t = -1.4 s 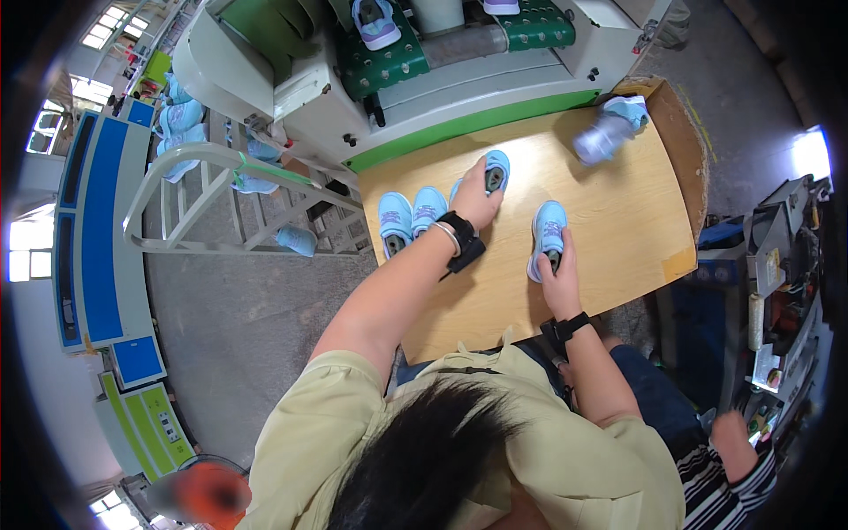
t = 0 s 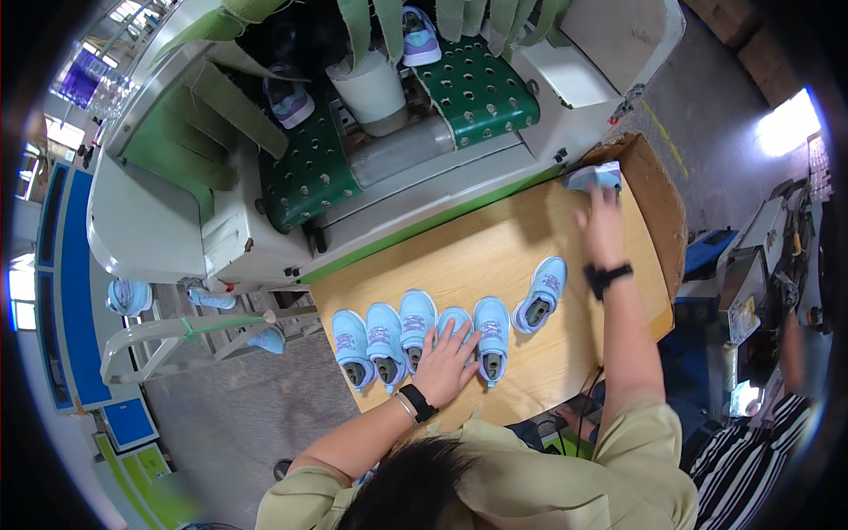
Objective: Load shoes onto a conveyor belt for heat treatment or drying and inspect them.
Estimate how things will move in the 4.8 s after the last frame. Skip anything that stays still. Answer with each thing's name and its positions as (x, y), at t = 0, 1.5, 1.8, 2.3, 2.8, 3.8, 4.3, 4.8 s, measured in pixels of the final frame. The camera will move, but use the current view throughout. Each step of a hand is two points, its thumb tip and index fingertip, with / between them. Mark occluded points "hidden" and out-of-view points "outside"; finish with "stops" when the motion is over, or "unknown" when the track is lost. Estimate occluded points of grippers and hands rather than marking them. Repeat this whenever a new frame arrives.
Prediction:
light blue sneaker: (454, 331) (456, 351) stops
light blue sneaker: (492, 339) (492, 339) (492, 339) (492, 339) (506, 323) (440, 83) stops
light blue sneaker: (541, 294) (299, 146) (293, 142) (293, 142) (293, 142) (293, 142) hidden hidden
light blue sneaker: (594, 178) (454, 80) (457, 85) (457, 85) (457, 85) hidden hidden hidden
light blue sneaker: hidden (576, 232) (553, 219) (504, 321) (311, 307) (291, 150) stops
light blue sneaker: hidden hidden hidden hidden hidden hidden (560, 235) (493, 230)
left hand: (478, 366)/(478, 333) (345, 160)/(282, 145) (359, 265)/(329, 227) (462, 341)/(430, 275) (342, 310)/(292, 274) (354, 231)/(295, 196) (416, 378)/(405, 347) (423, 381)/(413, 352)
right hand: (580, 209)/(589, 188) (459, 100)/(480, 65) (561, 195)/(584, 177) (530, 321)/(531, 277) (505, 349)/(525, 314) (456, 180)/(485, 131) (488, 326)/(502, 297) (493, 246)/(518, 204)

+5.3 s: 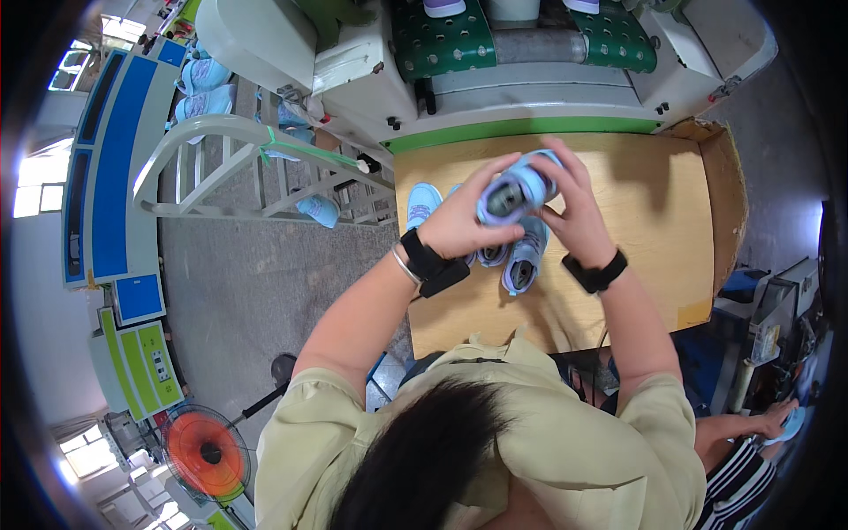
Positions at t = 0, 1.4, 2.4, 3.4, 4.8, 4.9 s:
light blue sneaker: (517, 192) outside outside outside hidden hidden
light blue sneaker: hidden (699, 192) (545, 248) (532, 222) (529, 240) (529, 240)
left hand: (524, 234)/(520, 158) (466, 215)/(449, 174) (524, 269)/(531, 237) (475, 242)/(465, 206) (467, 248)/(478, 218) (447, 293)/(473, 274)
right hand: (533, 204)/(542, 155) (520, 169)/(534, 132) (548, 273)/(560, 235) (515, 230)/(546, 220) (424, 438)/(425, 436) (444, 456)/(448, 454)

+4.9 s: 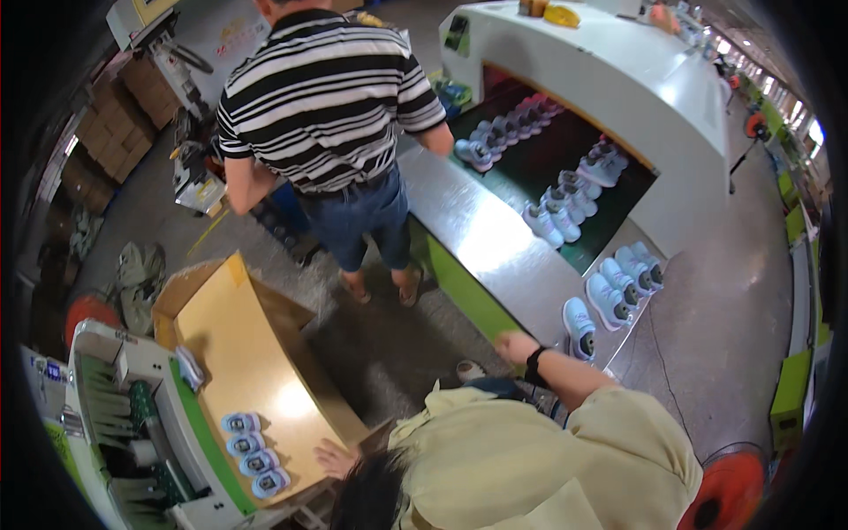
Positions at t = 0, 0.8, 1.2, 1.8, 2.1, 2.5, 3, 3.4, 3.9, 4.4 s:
light blue sneaker: (579, 329) hidden hidden (367, 398) (371, 394) (387, 395) (385, 399) (388, 372) (356, 365) (374, 372)
left hand: (352, 450)/(321, 442) (418, 488)/(393, 500) (398, 447)/(386, 446) (349, 396)/(361, 394) (343, 399)/(351, 395) (347, 401)/(356, 395) (342, 405)/(349, 395) (338, 391)/(343, 379) (323, 389)/(326, 377) (331, 394)/(336, 382)
right hand: (496, 349)/(496, 345) (503, 220)/(505, 217) (517, 214)/(519, 206) (374, 406)/(355, 389) (369, 408)/(353, 391) (359, 415)/(345, 395) (370, 412)/(346, 395) (372, 388)/(334, 390) (350, 369)/(322, 387) (356, 398)/(327, 390)

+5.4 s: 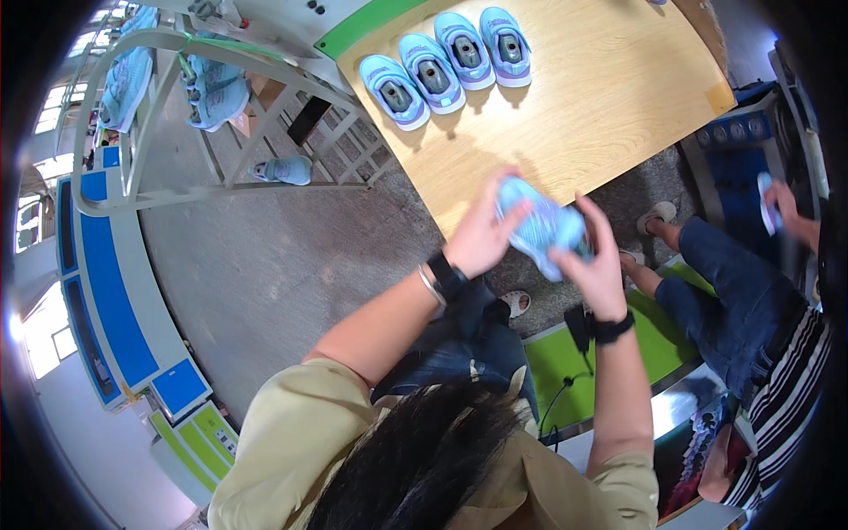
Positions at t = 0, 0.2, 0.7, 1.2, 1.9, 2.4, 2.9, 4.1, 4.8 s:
light blue sneaker: (541, 225) (525, 180) (550, 184) (531, 177) (519, 212) (512, 210) (498, 201) (501, 22) (479, 55)
left hand: (530, 206)/(517, 175) (498, 170)/(476, 150) (544, 210)/(521, 172) (513, 203)/(502, 154) (520, 197)/(504, 177) (508, 194)/(510, 180) (501, 196)/(504, 178) (434, 29)/(448, 30) (434, 16)/(460, 29)
right hand: (552, 255)/(574, 202) (533, 206)/(557, 152) (545, 211)/(564, 166) (542, 198)/(545, 181) (532, 232)/(538, 203) (518, 210)/(524, 195) (511, 207)/(511, 185) (523, 26)/(479, 37) (501, 37)/(501, 64)

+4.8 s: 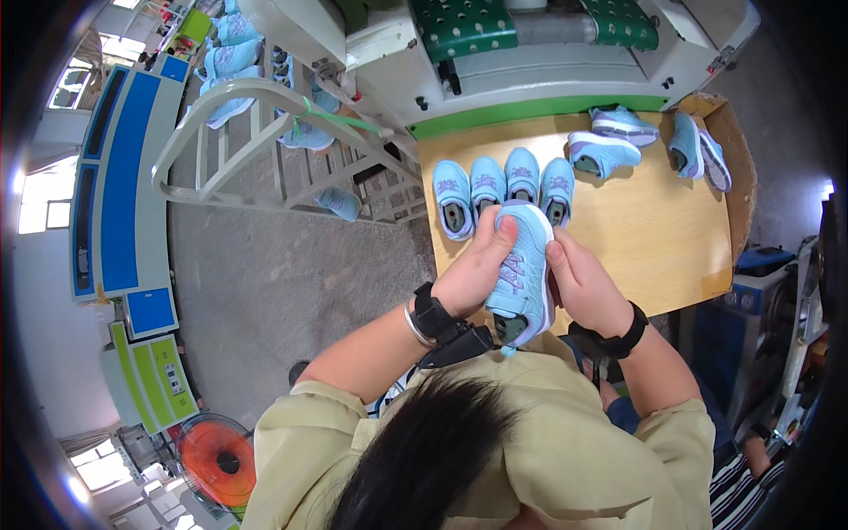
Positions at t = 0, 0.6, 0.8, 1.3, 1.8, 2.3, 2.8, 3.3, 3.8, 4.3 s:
light blue sneaker: (522, 178) (522, 178) (522, 178) (522, 178) (522, 178) (522, 178) (522, 178) (522, 178) (525, 180) outside
light blue sneaker: (556, 191) (552, 197) (567, 197) outside outside outside hidden hidden hidden hidden
light blue sneaker: (519, 272) (489, 204) (483, 75) outside outside outside outside hidden hidden hidden
light blue sneaker: (603, 155) (603, 155) (603, 155) (603, 155) (603, 155) (603, 155) (624, 172) (608, 197) (590, 188) (590, 188)
light blue sneaker: hidden hidden hidden (742, 229) (605, 174) (563, 184) (561, 188) (571, 179) outside outside
left hand: (509, 213)/(523, 211) (498, 230)/(473, 175) (504, 96)/(460, 52) (527, 47)/(480, 5) (507, 242)/(503, 195) unknown
right hand: (545, 244)/(537, 253) (547, 212)/(562, 187) (565, 211)/(586, 188) (608, 8)/outside (575, 211)/(579, 201) (545, 219)/(574, 188) (627, 214)/(645, 167) (597, 225)/(624, 197) (522, 210)/(541, 175) (615, 11)/outside

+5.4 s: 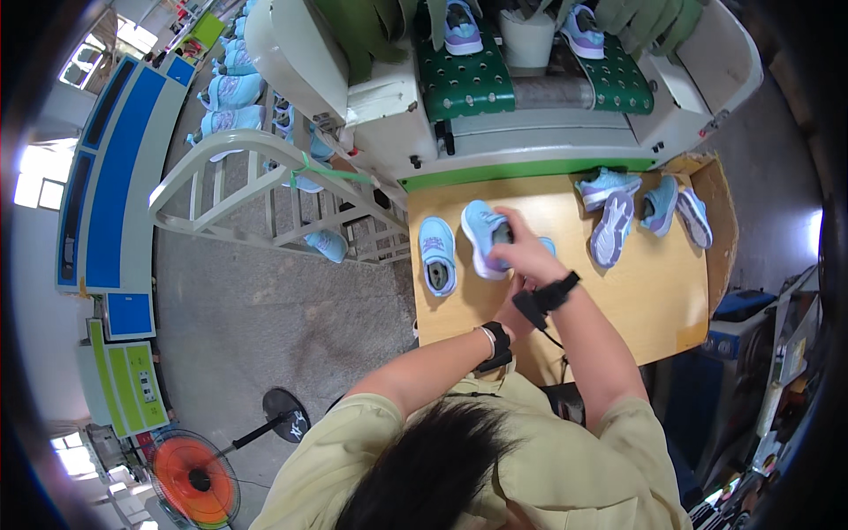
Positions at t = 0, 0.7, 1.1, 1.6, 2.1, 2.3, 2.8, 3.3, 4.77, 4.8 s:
light blue sneaker: (437, 254) (437, 254) (432, 254) (455, 251) (449, 253) (451, 255) (569, 205) (595, 68) hidden hidden
light blue sneaker: (485, 238) (614, 54) (602, 57) (602, 57) (602, 57) (602, 57) (602, 57) (602, 57) hidden hidden
light blue sneaker: (545, 249) (482, 48) (476, 52) (476, 52) (476, 52) (476, 52) (476, 52) (476, 52) hidden hidden
light blue sneaker: (612, 229) (612, 229) (588, 229) (507, 272) (488, 285) (395, 220) (471, 68) (458, 55) stops
light blue sneaker: (694, 217) (694, 217) (694, 217) (694, 217) (694, 217) (694, 217) (694, 217) (694, 217) (582, 285) (583, 286)
light blue sneaker: hidden hidden hidden hidden hidden (686, 307) (686, 307) hidden (444, 281) (445, 281)
left hand: (544, 303)/(547, 272) (499, 55)/(457, 33) (443, 267)/(407, 233) (465, 277)/(434, 243) (483, 308)/(472, 265) (404, 242)/(374, 202) (474, 74)/(450, 39) (491, 176)/(482, 135) (455, 297)/(442, 262) (457, 295)/(444, 260)
right hand: (492, 252)/(494, 211) (623, 81)/(641, 59) (582, 251)/(597, 214) (544, 278)/(535, 245) (525, 274)/(532, 255) (434, 283)/(451, 248) (575, 231)/(598, 195) (648, 116)/(652, 107) (588, 302)/(605, 278) (583, 302)/(602, 280)

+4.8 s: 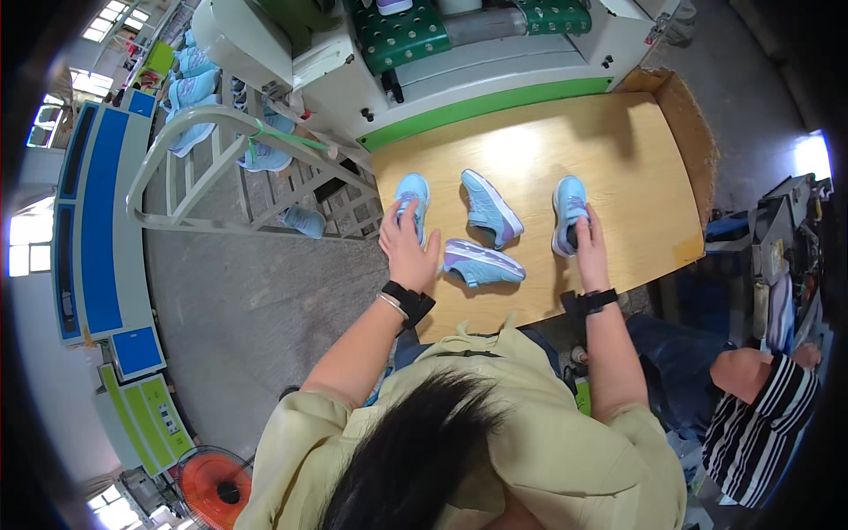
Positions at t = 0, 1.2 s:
light blue sneaker: (570, 215) outside
light blue sneaker: (411, 203) outside
left hand: (439, 236)/(419, 202) (412, 36)/(370, 7)
right hand: (572, 228)/(588, 204) (538, 19)/outside

